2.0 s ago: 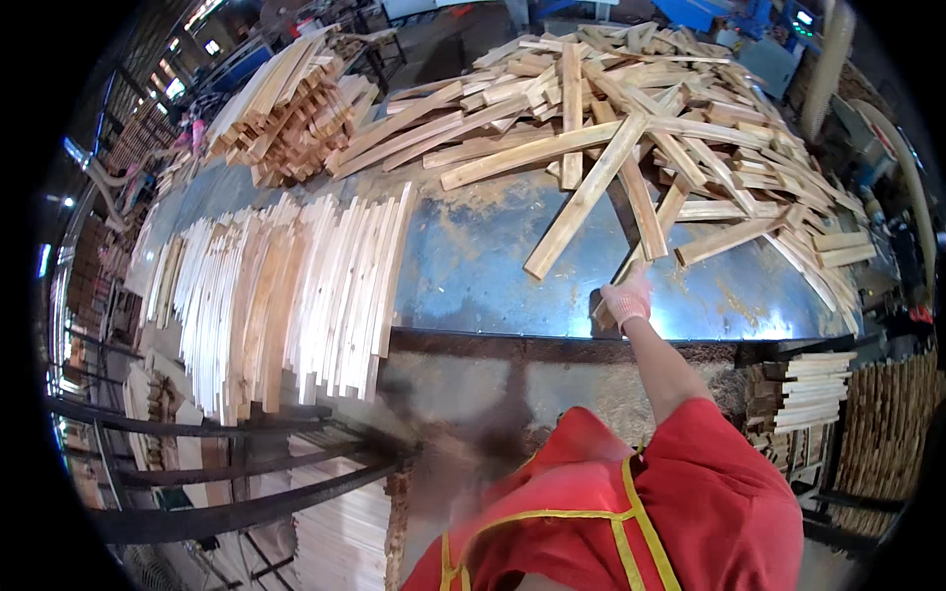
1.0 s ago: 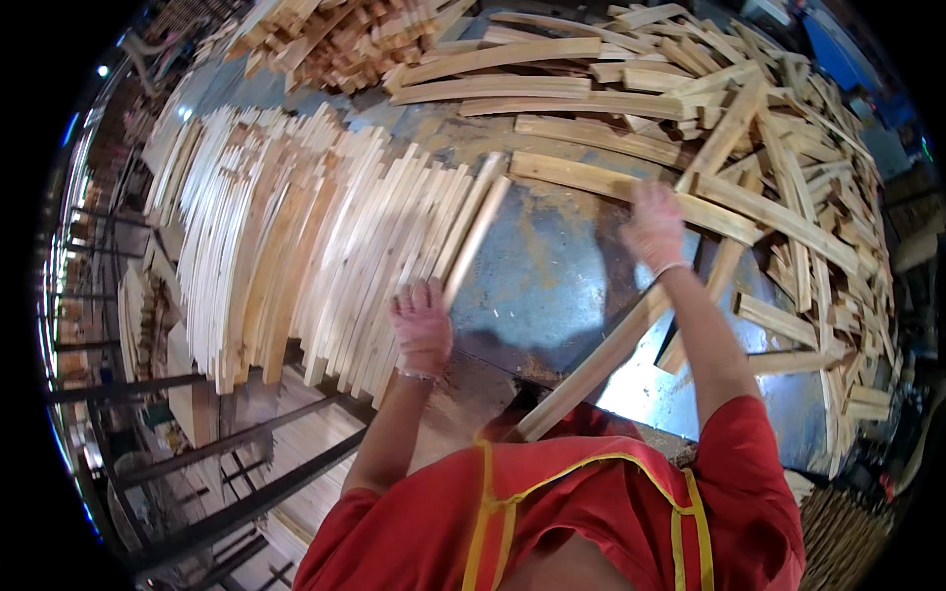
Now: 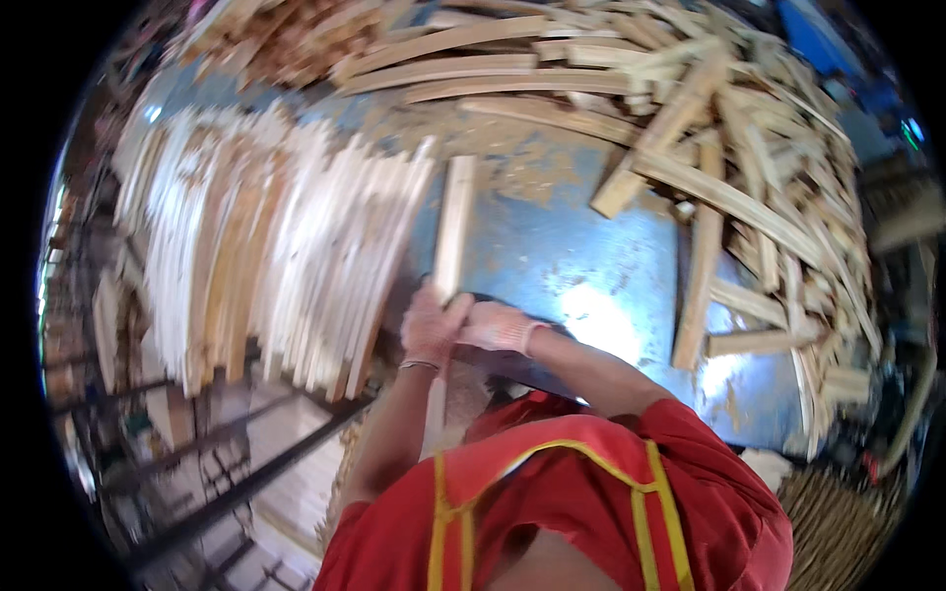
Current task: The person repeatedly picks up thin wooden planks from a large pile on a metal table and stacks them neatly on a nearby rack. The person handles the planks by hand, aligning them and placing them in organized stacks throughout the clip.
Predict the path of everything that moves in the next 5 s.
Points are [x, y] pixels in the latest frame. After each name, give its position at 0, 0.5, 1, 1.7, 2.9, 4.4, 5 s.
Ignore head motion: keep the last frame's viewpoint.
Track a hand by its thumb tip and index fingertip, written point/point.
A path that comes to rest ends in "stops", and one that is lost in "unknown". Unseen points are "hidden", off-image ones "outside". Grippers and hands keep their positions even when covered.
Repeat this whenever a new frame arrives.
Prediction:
wooden plank: [445, 281] [387, 280] hidden hidden hidden hidden hidden
wooden plank: [455, 266] [405, 277] [410, 260] hidden hidden hidden hidden
wooden plank: [702, 251] [660, 262] [603, 223] [416, 269] [406, 286] hidden hidden
wooden plank: [732, 204] [732, 204] [732, 204] [732, 204] [670, 343] [609, 249] [465, 285]
wooden plank: hidden [817, 211] [758, 149] [646, 232] [419, 288] hidden hidden
wooden plank: [661, 133] [661, 133] [661, 133] [661, 133] [563, 196] [443, 282] hidden
wooden plank: hidden [756, 177] [756, 177] [756, 177] [756, 177] [687, 240] [479, 269]
left hand: [463, 306]/[441, 292] [456, 299]/[428, 255] [530, 307]/[533, 280] [403, 326]/[391, 289] [519, 271]/[503, 228] [547, 329]/[536, 286] [450, 349]/[430, 311]
right hand: [459, 332]/[461, 319] [649, 291]/[676, 272] [763, 173]/[788, 158] [632, 260]/[630, 254] [650, 360]/[643, 315] [706, 248]/[689, 209] [465, 316]/[484, 308]

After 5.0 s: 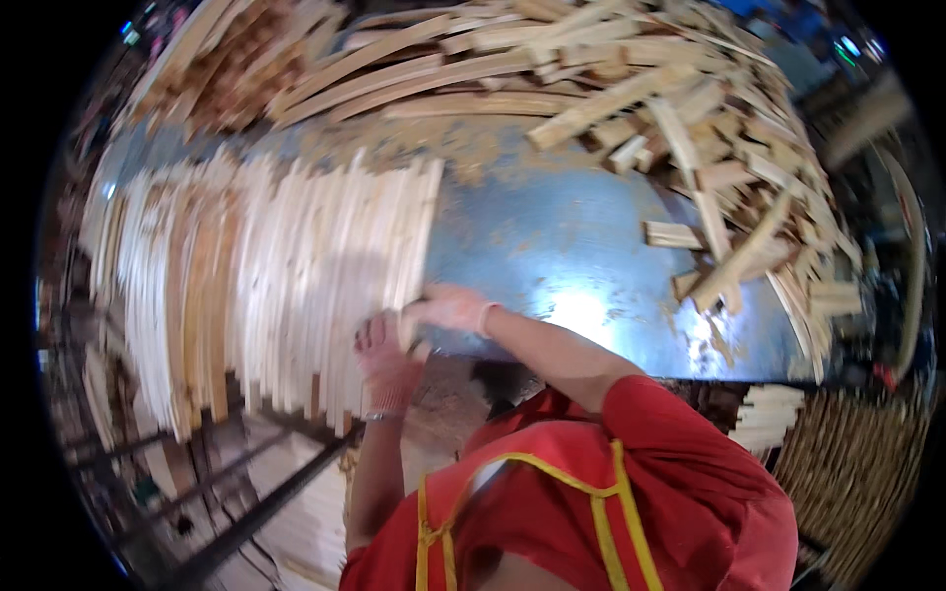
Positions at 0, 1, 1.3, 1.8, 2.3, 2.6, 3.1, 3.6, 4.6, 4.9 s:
wooden plank: [420, 259] [408, 300] hidden hidden hidden hidden hidden hidden hidden hidden
wooden plank: [690, 170] [606, 237] [474, 254] [242, 301] [205, 299] [209, 312] [209, 312] [209, 312] hidden hidden
wooden plank: hidden [664, 209] [658, 240] [507, 289] [413, 291] [413, 291] hidden hidden hidden hidden
wooden plank: [743, 248] [743, 248] [743, 248] [743, 248] [743, 248] [609, 198] [457, 260] [426, 303] hidden hidden
wooden plank: hidden hidden hidden hidden hidden [710, 146] [699, 153] [515, 278] [428, 304] [428, 304]
wooden plank: hidden hidden hidden hidden hidden hidden hidden [727, 190] [617, 259] [554, 269]
left hand: [414, 347]/[386, 313] [601, 296]/[583, 276] [495, 311]/[468, 280] [264, 333]/[263, 322] [203, 361]/[188, 348] [279, 313]/[255, 279] [471, 325]/[444, 292] [505, 356]/[501, 325] [568, 325]/[553, 278] [517, 345]/[501, 316]
right hand: [416, 306]/[437, 299] [572, 335]/[575, 312] [631, 250]/[659, 233] [513, 304]/[527, 280] [554, 270]/[580, 237] [597, 255]/[633, 229] [676, 167]/[684, 132] [500, 281]/[528, 267] [606, 151]/[617, 157] [625, 144]/[638, 149]

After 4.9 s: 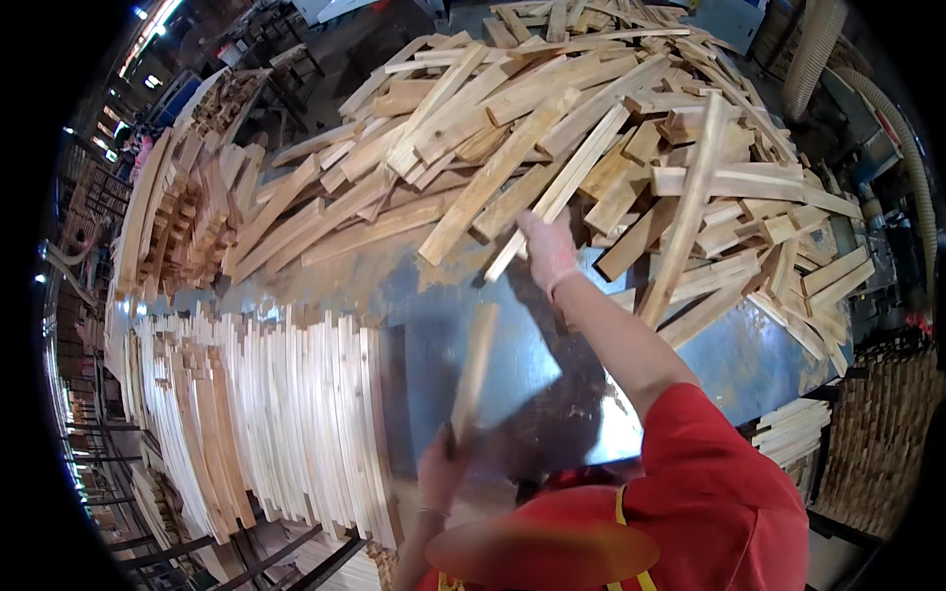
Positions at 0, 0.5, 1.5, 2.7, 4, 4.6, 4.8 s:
wooden plank: [470, 384] [405, 427] [396, 430] hidden hidden hidden hidden
wooden plank: [559, 192] [417, 409] [408, 427] hidden hidden hidden hidden
wooden plank: [687, 207] [687, 207] [430, 388] [406, 425] hidden hidden hidden
wooden plank: [746, 182] [746, 182] [484, 297] [552, 381] [416, 412] hidden hidden
wooden plank: [709, 278] [709, 278] [709, 278] [709, 278] [709, 278] [498, 306] [535, 313]
wooden plank: [702, 315] [702, 315] [702, 315] [702, 359] [431, 403] [428, 416] hidden
wooden plank: hidden hidden hidden hidden [634, 385] [438, 407] [437, 404]
left hand: [469, 448]/[450, 424] [429, 457]/[417, 436] [473, 437]/[434, 416] [519, 451]/[498, 411] [441, 471]/[426, 441] [444, 469]/[431, 445] [450, 467]/[431, 441]
right hand: [522, 224]/[550, 215] [422, 444]/[450, 410] [514, 330]/[510, 278] [727, 314]/[735, 308] [602, 418]/[574, 397] [519, 341]/[514, 298] [548, 365]/[551, 322]

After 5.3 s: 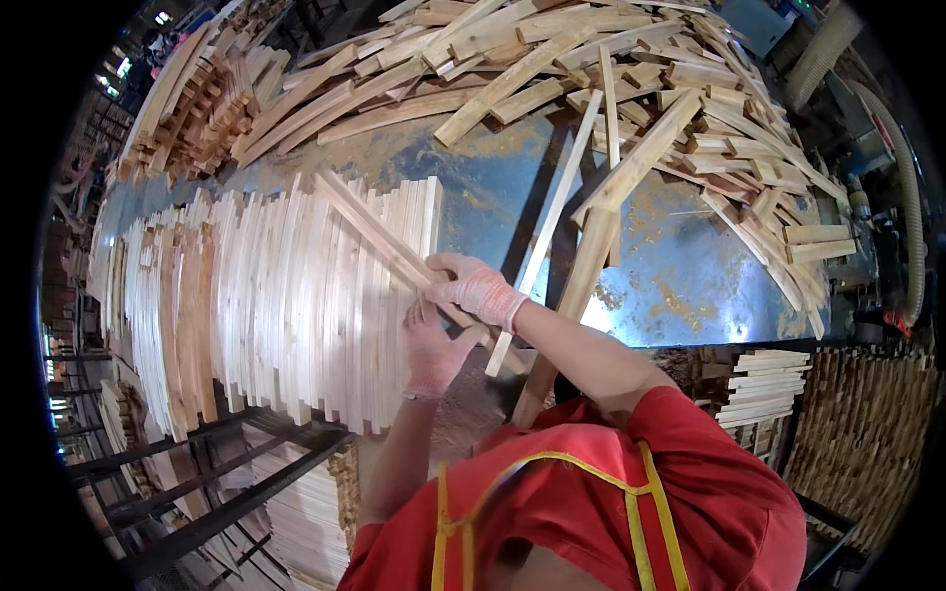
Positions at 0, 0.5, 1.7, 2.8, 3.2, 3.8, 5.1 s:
wooden plank: [414, 269] [436, 268] hidden hidden hidden hidden hidden
wooden plank: [547, 229] [547, 229] [457, 292] [447, 294] hidden hidden hidden
wooden plank: [573, 303] hidden [527, 407] [491, 317] [462, 260] [470, 312] hidden
wooden plank: [643, 155] [643, 155] [643, 155] [643, 155] [643, 155] [504, 320] [460, 291]
wooden plank: hidden hidden hidden [571, 127] [594, 160] [544, 287] [482, 285]
wooden plank: hidden hidden hidden hidden [644, 99] [644, 99] [503, 264]
left hand: [468, 323]/[432, 286] [455, 323]/[424, 293] [464, 365]/[446, 327] [505, 353]/[484, 324] [471, 276]/[448, 246] [513, 476]/[508, 478] [520, 354]/[476, 315]
right hand: [434, 298]/[433, 266] [623, 270]/[642, 252] [543, 403]/[542, 399] [563, 158]/[534, 114] [576, 165]/[567, 139] [514, 255]/[517, 259] [484, 294]/[497, 270]

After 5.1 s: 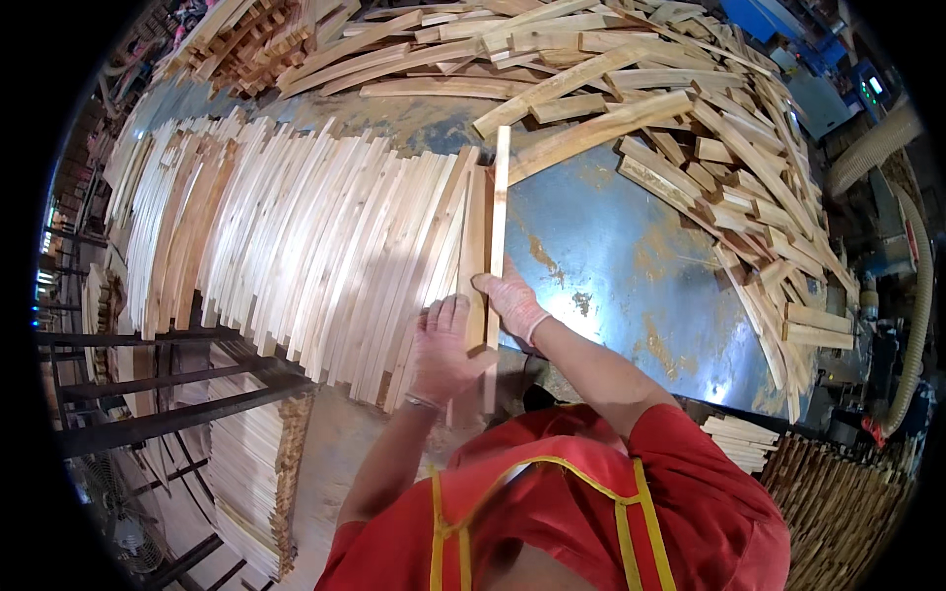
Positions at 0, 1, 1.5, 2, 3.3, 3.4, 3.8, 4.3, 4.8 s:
wooden plank: [473, 273] [446, 263] hidden hidden hidden hidden hidden hidden hidden
wooden plank: [498, 259] [469, 257] [462, 270] [475, 271] hidden hidden hidden hidden hidden
wooden plank: [591, 133] [490, 255] [488, 279] [488, 275] hidden hidden hidden hidden hidden
wooden plank: hidden [642, 134] [549, 267] [500, 278] hidden hidden hidden hidden hidden
wooden plank: hidden hidden [730, 205] [717, 210] [470, 286] [471, 294] [511, 290] [547, 279] hidden
wooden plank: hidden hidden hidden hidden hidden hidden [782, 195] [749, 190] [677, 278]
wooden plank: hidden hidden hidden hidden hidden hidden [824, 316] [824, 316] [817, 337]
left hand: [490, 351]/[459, 300] [459, 329]/[442, 298] [466, 336]/[438, 297] [478, 328]/[471, 290] [471, 296]/[464, 277] [489, 303]/[474, 275] [503, 339]/[492, 304] [595, 338]/[584, 288] [612, 335]/[611, 289]
right hand: [472, 282]/[493, 264] [659, 111]/[680, 92] [537, 272]/[549, 280] [658, 236]/[645, 203] [502, 312]/[510, 315] [523, 301]/[517, 302] [705, 243]/[713, 222] [732, 201]/[727, 181] [807, 328]/[804, 331]

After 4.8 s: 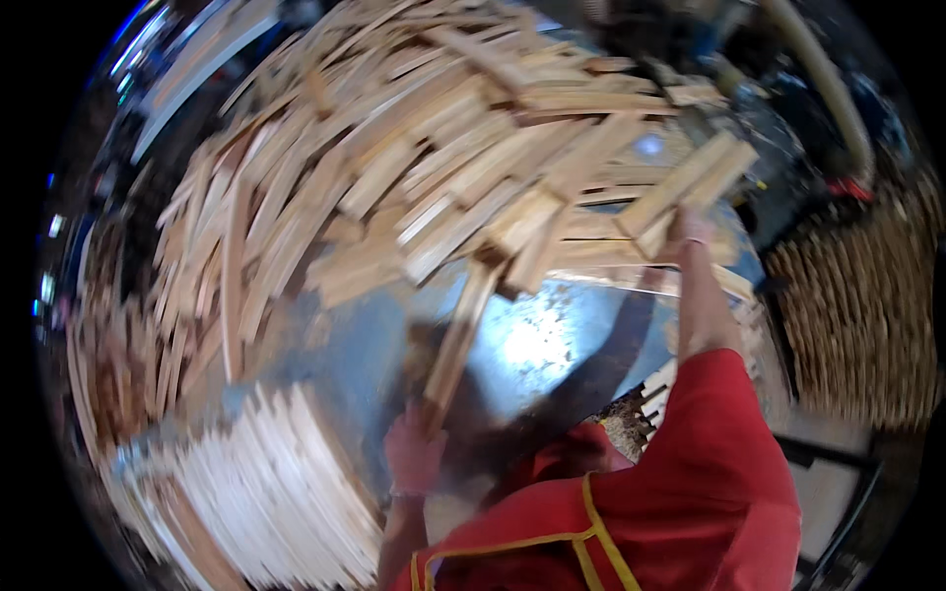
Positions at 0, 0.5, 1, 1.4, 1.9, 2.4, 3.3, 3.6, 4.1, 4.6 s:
wooden plank: [461, 332] [367, 464] [348, 482] hidden hidden hidden hidden hidden hidden hidden
wooden plank: [695, 199] [492, 382] [357, 475] [354, 465] [354, 465] [354, 465] hidden hidden hidden hidden
pair of wooden planks: hidden hidden [550, 187] [546, 184] [477, 322] [472, 326] [394, 392] [402, 389] [413, 391] [413, 391]
pair of wooden planks: hidden hidden [581, 134] [598, 136] [527, 360] [506, 398] [396, 494] [393, 474] [398, 467] [415, 490]
pair of wooden planks: hidden hidden hidden [465, 203] [465, 203] [465, 203] [465, 203] [477, 213] [551, 238] [511, 320]
left hand: [447, 437]/[415, 400] [402, 495]/[395, 479] [397, 510]/[366, 498] [455, 457]/[432, 428] [439, 444]/[392, 414] [470, 425]/[429, 377] [431, 485]/[381, 478] [441, 477]/[384, 465] [443, 478]/[401, 468] [485, 497]/[473, 493]
right hand: [675, 198]/[678, 198] [493, 441]/[490, 413] [463, 366]/[465, 364] [546, 148]/[536, 162] [507, 417]/[526, 366] [494, 406]/[526, 357] [439, 495]/[429, 450] [464, 293]/[430, 268] [546, 285]/[515, 247] [436, 335]/[455, 331]

